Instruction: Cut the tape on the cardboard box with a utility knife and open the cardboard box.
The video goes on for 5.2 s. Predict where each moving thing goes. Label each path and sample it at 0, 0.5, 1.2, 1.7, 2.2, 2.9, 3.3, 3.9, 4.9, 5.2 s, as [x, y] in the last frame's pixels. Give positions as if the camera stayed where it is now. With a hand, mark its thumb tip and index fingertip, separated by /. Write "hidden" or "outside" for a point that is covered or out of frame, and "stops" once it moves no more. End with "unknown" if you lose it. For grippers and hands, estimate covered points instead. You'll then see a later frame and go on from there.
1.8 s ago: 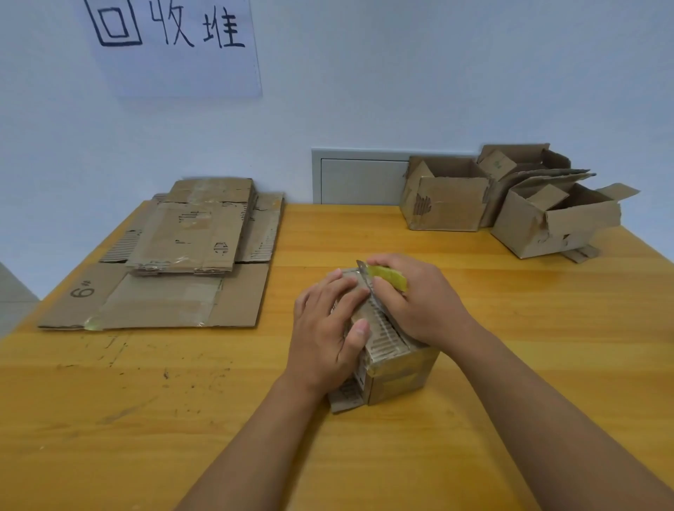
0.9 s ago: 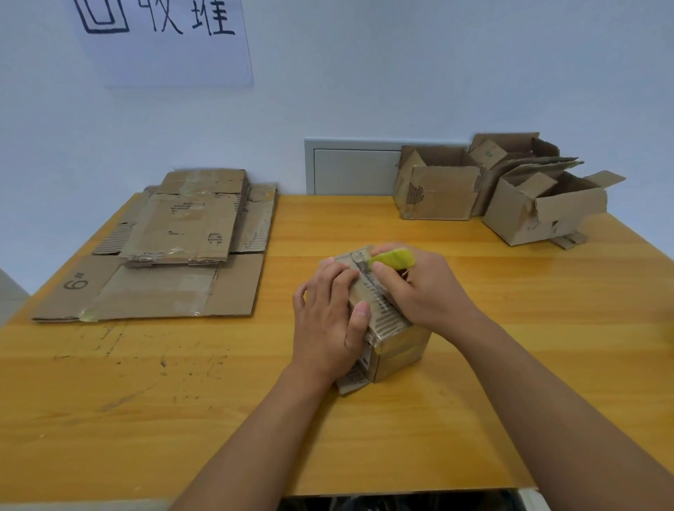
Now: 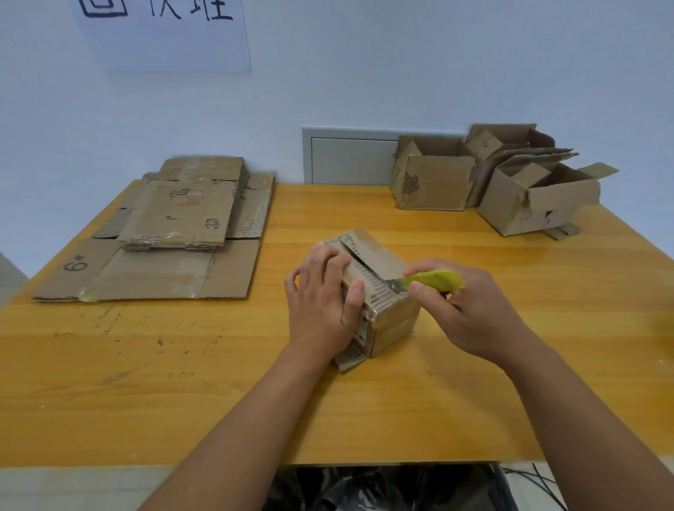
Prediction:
small cardboard box with white shipping label: [366, 297] [371, 298] [364, 297] [367, 302] [371, 310] [374, 306] [378, 305] [375, 305] stops
yellow utility knife: [430, 280] [463, 296] [424, 273] [427, 274] [482, 264] [470, 287] [483, 293] [462, 301] [466, 308] [492, 296]
left hand: [352, 276]/[347, 263] [352, 276]/[346, 264] [374, 282]/[372, 281] [385, 269]/[380, 277] [403, 290]/[392, 297] [440, 332]/[396, 283] [418, 324]/[402, 281] [417, 316]/[399, 273] [417, 316]/[401, 271] [405, 322]/[394, 276]
right hand: [417, 280]/[403, 289] [449, 292]/[433, 288] [408, 275]/[399, 254] [412, 275]/[400, 256] [478, 251]/[474, 223] [464, 280]/[456, 254] [504, 280]/[487, 255] [449, 297]/[455, 280] [456, 299]/[457, 290] [481, 288]/[471, 283]

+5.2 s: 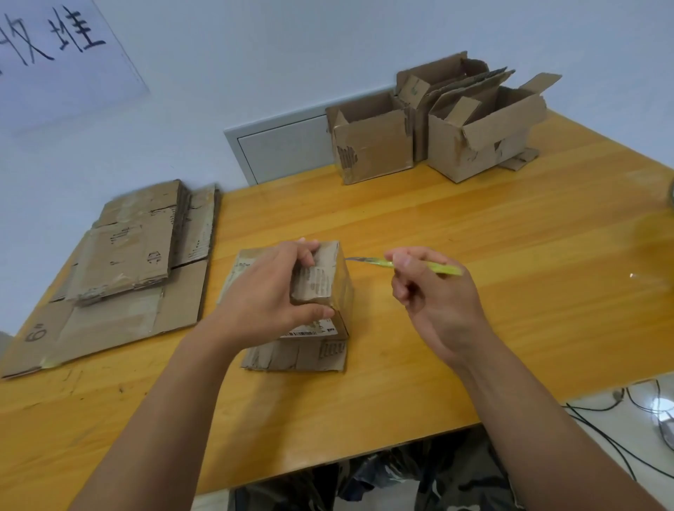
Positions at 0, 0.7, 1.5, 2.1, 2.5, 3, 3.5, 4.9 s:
yellow utility knife: [408, 264] [361, 263] [359, 264] [356, 256] [357, 245] [387, 226] [376, 258] [387, 242]
left hand: [335, 313]/[314, 268] [337, 315]/[315, 270] [338, 316]/[315, 270] [340, 315]/[314, 270] [338, 315]/[313, 270] [338, 315]/[313, 269] [337, 314]/[312, 268] [332, 275]/[323, 254]
right hand: [393, 259]/[385, 256] [356, 250]/[352, 261] [353, 251]/[348, 259] [347, 244]/[349, 249] [350, 233]/[352, 235] [373, 216]/[377, 212] [366, 240]/[359, 263] [374, 235]/[362, 209]

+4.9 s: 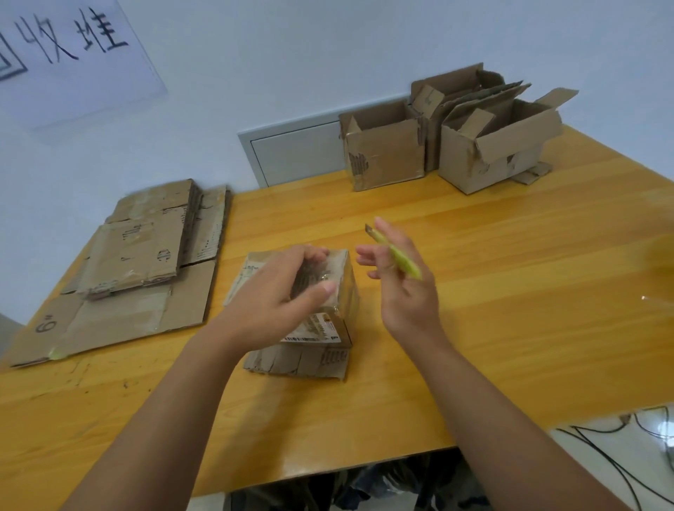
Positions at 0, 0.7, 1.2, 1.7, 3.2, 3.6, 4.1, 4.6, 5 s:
small cardboard box with white shipping label: [300, 310] [304, 309] [306, 310] [304, 308] [303, 297] [297, 291] [307, 291] stops
yellow utility knife: [395, 253] [421, 249] [386, 261] [383, 261] [397, 271] [384, 287] [383, 272] [403, 268] [384, 280]
left hand: [338, 283]/[331, 261] [326, 271]/[333, 247] [323, 269]/[330, 246] [324, 270]/[335, 250] [296, 261]/[305, 245] [328, 279]/[300, 247] [348, 300]/[346, 260] [350, 307]/[339, 270] [351, 307]/[337, 271]
right hand: [382, 245]/[372, 219] [411, 237]/[394, 224] [385, 253]/[365, 260] [381, 255]/[363, 260] [380, 257]/[360, 244] [367, 273]/[360, 254] [358, 279]/[352, 254] [392, 268]/[386, 256] [370, 276]/[366, 274]

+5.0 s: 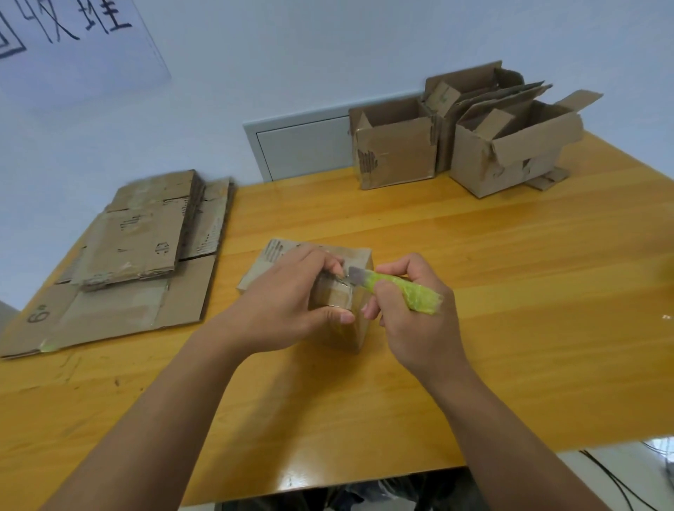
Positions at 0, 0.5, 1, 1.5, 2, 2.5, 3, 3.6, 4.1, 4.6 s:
small cardboard box with white shipping label: [312, 294] [313, 296] [305, 295] [316, 288] [313, 290] [311, 287] [315, 291] [314, 285] [309, 275] [292, 277]
yellow utility knife: [394, 289] [405, 304] [391, 286] [453, 243] [404, 254] [400, 258] [397, 256] [400, 282] [386, 303] [386, 303]
left hand: [357, 316]/[343, 276] [355, 314]/[338, 276] [334, 315]/[331, 290] [344, 269]/[359, 235] [342, 258]/[358, 237] [344, 254]/[359, 234] [339, 245]/[331, 232] [341, 246]/[345, 229] [306, 241]/[293, 207] [259, 265]/[226, 224]
right hand: [379, 284]/[374, 282] [387, 299]/[380, 296] [372, 274]/[360, 252] [418, 239]/[403, 247] [389, 246]/[391, 247] [389, 251]/[389, 255] [387, 244]/[388, 249] [411, 288]/[397, 250] [330, 259]/[354, 215] [309, 257]/[350, 218]

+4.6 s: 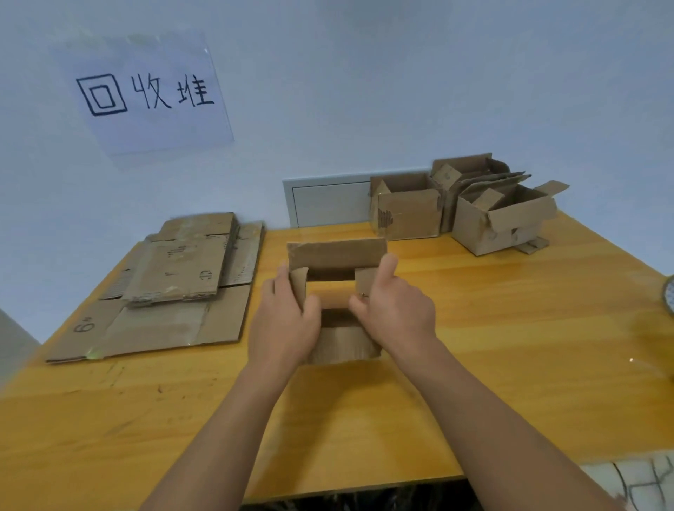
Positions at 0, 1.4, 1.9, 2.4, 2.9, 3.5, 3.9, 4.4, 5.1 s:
small cardboard box with white shipping label: [336, 301] [314, 321] [323, 321] [324, 321] [324, 331] [314, 338] [311, 336] [318, 328] [288, 280]
left hand: [311, 289]/[286, 256] [309, 331]/[305, 325] [317, 309]/[313, 288] [327, 321]/[311, 294] [302, 320]/[308, 295] [309, 326]/[307, 305] [276, 319]/[248, 304] [277, 330]/[261, 321] [237, 298]/[214, 265]
right hand: [351, 286]/[385, 259] [327, 311]/[320, 289] [323, 301]/[327, 284] [325, 306]/[321, 285] [340, 324]/[345, 310] [327, 323]/[326, 298] [329, 322]/[333, 298] [334, 318]/[341, 300] [322, 290]/[341, 259]

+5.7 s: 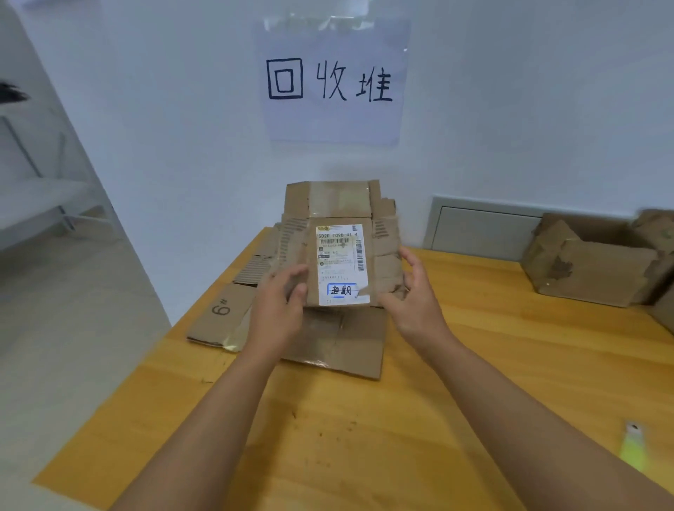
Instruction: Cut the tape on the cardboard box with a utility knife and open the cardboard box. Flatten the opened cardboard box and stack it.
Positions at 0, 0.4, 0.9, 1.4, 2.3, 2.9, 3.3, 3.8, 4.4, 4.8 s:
small cardboard box with white shipping label: [339, 245] [316, 226] [317, 251] [319, 254] [311, 241] stops
yellow utility knife: [633, 453] [633, 453] [633, 453] [633, 453] [633, 453] [633, 453] [633, 453] [633, 453] [633, 453] [645, 443]
plain brown cardboard box with torn patch: [590, 263] [590, 263] [590, 263] [590, 263] [590, 263] [590, 263] [590, 263] [556, 268] [509, 347] [512, 330]
left hand: [301, 283]/[306, 261] [283, 248]/[278, 217] [308, 266]/[308, 250] [314, 273]/[311, 257] [470, 308]/[462, 269] [608, 338]/[594, 297] [584, 311]/[583, 284] [545, 311]/[543, 267] [512, 373]/[500, 337] [524, 358]/[504, 331]
right hand: [373, 293]/[395, 249] [336, 257]/[344, 231] [330, 279]/[329, 255] [329, 283]/[331, 262] [499, 314]/[507, 276] [647, 348]/[659, 315] [611, 309]/[617, 291] [597, 330]/[607, 291] [590, 384]/[600, 333] [624, 446]/[613, 436]

